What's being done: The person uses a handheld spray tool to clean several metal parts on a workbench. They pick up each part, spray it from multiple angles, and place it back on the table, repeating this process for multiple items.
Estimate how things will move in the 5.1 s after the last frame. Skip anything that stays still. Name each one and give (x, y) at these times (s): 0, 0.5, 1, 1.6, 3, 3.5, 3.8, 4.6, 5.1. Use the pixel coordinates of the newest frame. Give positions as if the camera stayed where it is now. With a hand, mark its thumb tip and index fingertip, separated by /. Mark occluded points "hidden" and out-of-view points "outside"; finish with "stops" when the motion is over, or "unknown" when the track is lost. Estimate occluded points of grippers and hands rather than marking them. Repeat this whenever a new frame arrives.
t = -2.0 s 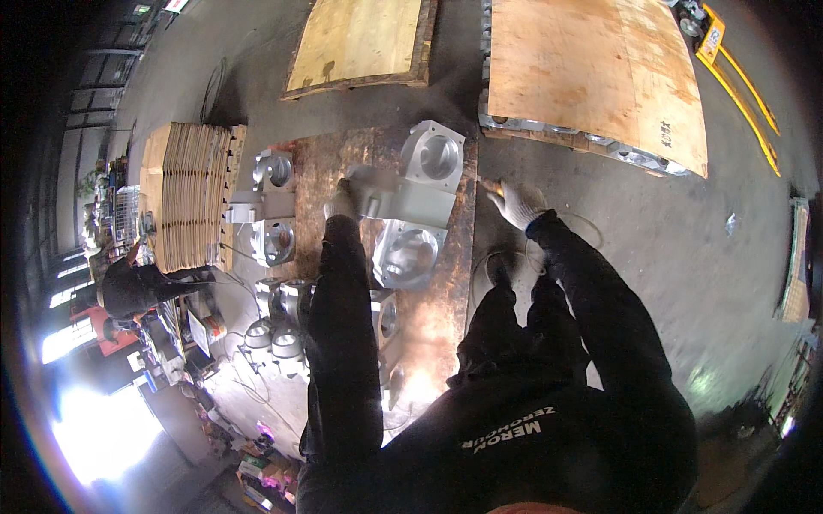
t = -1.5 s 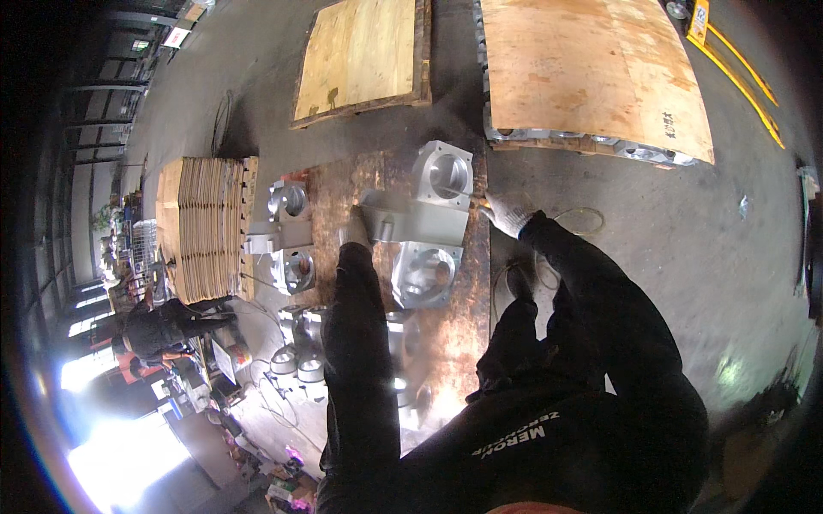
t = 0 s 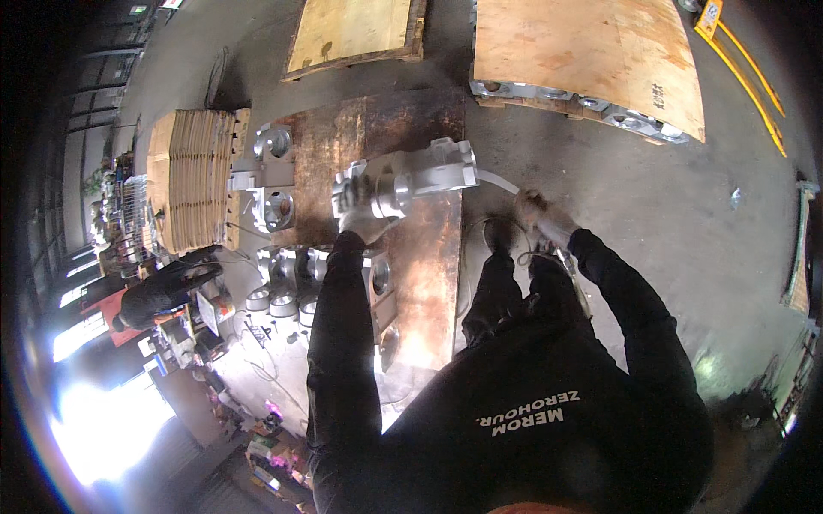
air blow gun with long curved nozzle and hose: (526, 202) (499, 213) (495, 215) (485, 222) (497, 195) (564, 186) (584, 181) (558, 203) (532, 211)
left hand: (397, 220)/(368, 175) (392, 229)/(361, 181) (392, 230)/(362, 183) (400, 210)/(373, 171) (394, 233)/(358, 188) (391, 230)/(356, 186) (393, 227)/(361, 183) (383, 239)/(353, 192) (379, 239)/(346, 191)
right hand: (521, 207)/(523, 215) (493, 213)/(494, 228) (488, 217)/(495, 233) (484, 230)/(480, 217) (501, 204)/(499, 196) (563, 186)/(562, 188) (574, 191)/(573, 201) (551, 201)/(557, 219) (528, 208)/(533, 222)

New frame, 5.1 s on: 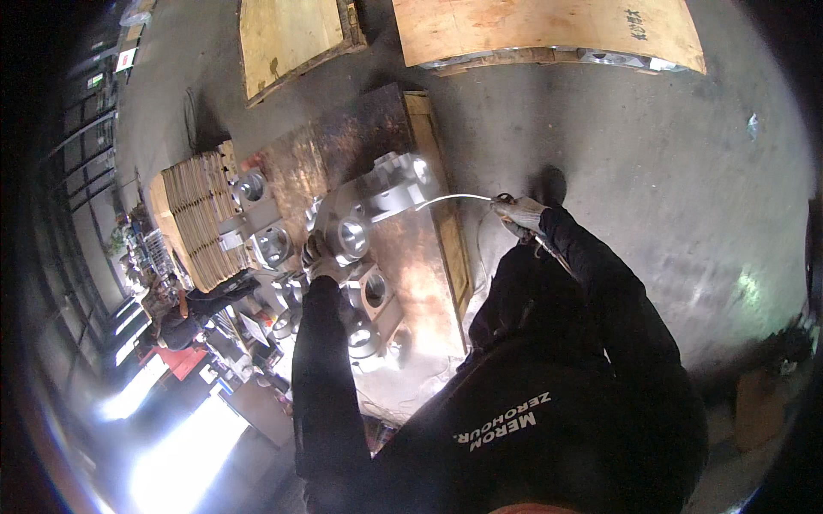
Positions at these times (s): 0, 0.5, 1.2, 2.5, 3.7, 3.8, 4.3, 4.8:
silver twin-bore metal casting: (368, 203) (369, 206) (373, 201) (363, 207) (369, 187) (364, 186) (356, 181) (362, 177)
air blow gun with long curved nozzle and hose: (503, 204) (510, 193) (508, 180) (494, 235) (486, 241) (479, 246) (485, 244) (477, 248)
left hand: (359, 265)/(315, 231) (364, 268)/(319, 234) (372, 261)/(322, 227) (328, 209)/(331, 209) (350, 205)/(321, 192) (344, 202)/(317, 190) (341, 196)/(315, 181) (333, 193)/(306, 182)
right hand: (498, 201)/(507, 216) (503, 192)/(515, 212) (503, 186)/(503, 179) (489, 249)/(488, 241) (480, 243)/(486, 259) (472, 246)/(479, 262) (477, 250)/(485, 245) (469, 259)/(476, 250)

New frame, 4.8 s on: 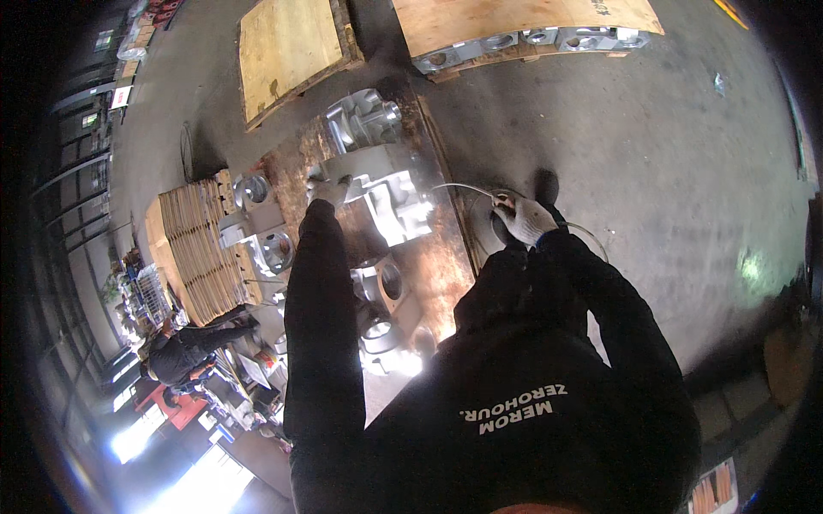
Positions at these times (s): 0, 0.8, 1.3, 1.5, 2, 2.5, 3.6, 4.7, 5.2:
silver twin-bore metal casting: (373, 167) (390, 163) (369, 184) (389, 171) (395, 166) (379, 175) (375, 179) (376, 171) (382, 171)
air blow gun with long curved nozzle and hose: (503, 202) (533, 204) (502, 164) (502, 161) (514, 144) (487, 148) (498, 120) (485, 113) (483, 82)
left hand: (344, 181)/(315, 175) (364, 178)/(342, 166) (353, 198)/(324, 186) (364, 190)/(331, 174) (367, 187)/(325, 180) (360, 194)/(322, 189) (354, 199)/(323, 194) (360, 187)/(319, 195) (361, 207)/(369, 199)
right hand: (496, 213)/(501, 207) (524, 208)/(525, 204) (502, 171)/(502, 167) (498, 161)/(501, 156) (500, 153)/(502, 151) (477, 147)/(491, 165) (487, 126)/(485, 125) (479, 107)/(479, 111) (476, 90)/(476, 88)

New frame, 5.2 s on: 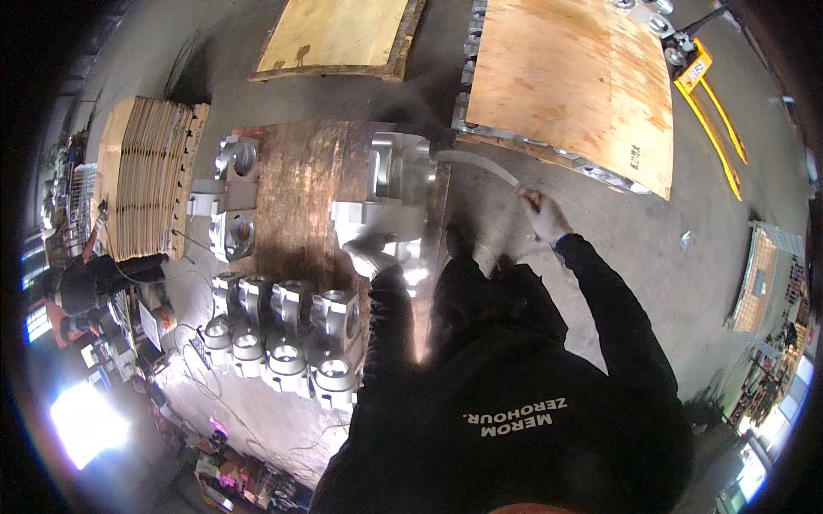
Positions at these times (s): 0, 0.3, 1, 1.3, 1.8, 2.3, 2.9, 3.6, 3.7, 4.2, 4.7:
silver twin-bore metal casting: (392, 217) (396, 215) (405, 197) (407, 188) stops
air blow gun with long curved nozzle and hose: (529, 195) (538, 195) (555, 213) (516, 217) (500, 220) (502, 221) (495, 226) (504, 232) (509, 236) (506, 236) (492, 237)
left hand: (359, 245)/(364, 235) (345, 237)/(367, 233) (349, 202)/(341, 183) (353, 179)/(340, 152) (370, 206)/(348, 155) (368, 207)/(345, 158) (370, 205)/(348, 155) (373, 201)/(355, 151) (371, 204)/(351, 153) (373, 202)/(351, 152) (377, 198)/(358, 146)
right hand: (520, 200)/(518, 195) (525, 202)/(525, 199) (541, 223)/(536, 232) (515, 217)/(511, 223) (494, 221)/(499, 239) (497, 221)/(504, 241) (492, 228)/(486, 234) (501, 237)/(508, 254) (501, 237)/(507, 256) (499, 238)/(509, 259) (489, 237)/(494, 257)

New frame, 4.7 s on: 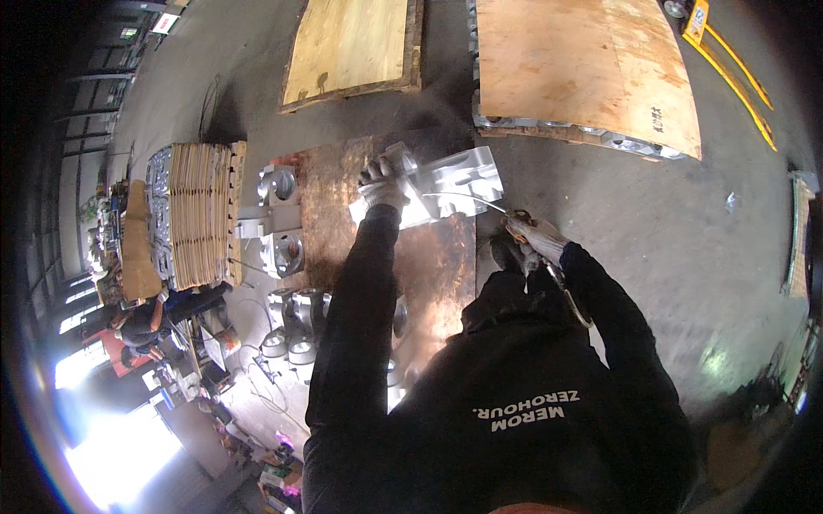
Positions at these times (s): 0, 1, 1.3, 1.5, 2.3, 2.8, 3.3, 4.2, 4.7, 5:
air blow gun with long curved nozzle and hose: (517, 221) (517, 197) (526, 195) (512, 190) (511, 172) (502, 168) (501, 166) (557, 194) (563, 194) (596, 201)
left hand: (407, 201)/(381, 156) (404, 205)/(380, 161) (402, 206)/(377, 165) (406, 206)/(378, 163) (413, 205)/(382, 153) (400, 202)/(380, 153) (412, 205)/(381, 153) (425, 179)/(386, 146) (422, 175)/(382, 145) (416, 179)/(375, 154)
right hand: (514, 222)/(523, 241) (514, 201)/(521, 216) (520, 199)/(529, 217) (508, 196)/(518, 216) (501, 172)/(511, 193) (496, 168)/(508, 190) (492, 163)/(507, 186) (556, 203)/(559, 190) (567, 195)/(564, 187) (596, 193)/(595, 195)

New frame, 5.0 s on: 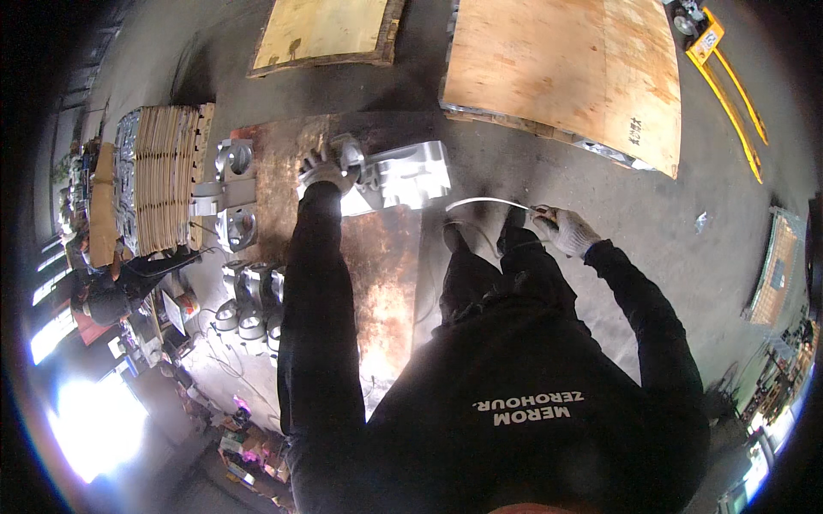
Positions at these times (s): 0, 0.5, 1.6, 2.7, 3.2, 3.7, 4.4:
silver twin-bore metal casting: (375, 177) (374, 180) (371, 184) (375, 179) (370, 179) (378, 180) (370, 159)
air blow gun with long curved nozzle and hose: (541, 213) (537, 197) (516, 197) (516, 183) (507, 176) (550, 199) (513, 145)
left hand: (360, 170)/(322, 142) (349, 179)/(309, 157) (333, 192)/(298, 165) (339, 186)/(305, 160) (346, 182)/(311, 172) (316, 159)/(294, 164) (333, 147)/(340, 160)
right hand: (543, 205)/(542, 206) (534, 197)/(542, 217) (510, 196)/(516, 214) (515, 189)/(521, 188) (509, 183)/(520, 184) (542, 198)/(545, 215) (508, 153)/(510, 140)

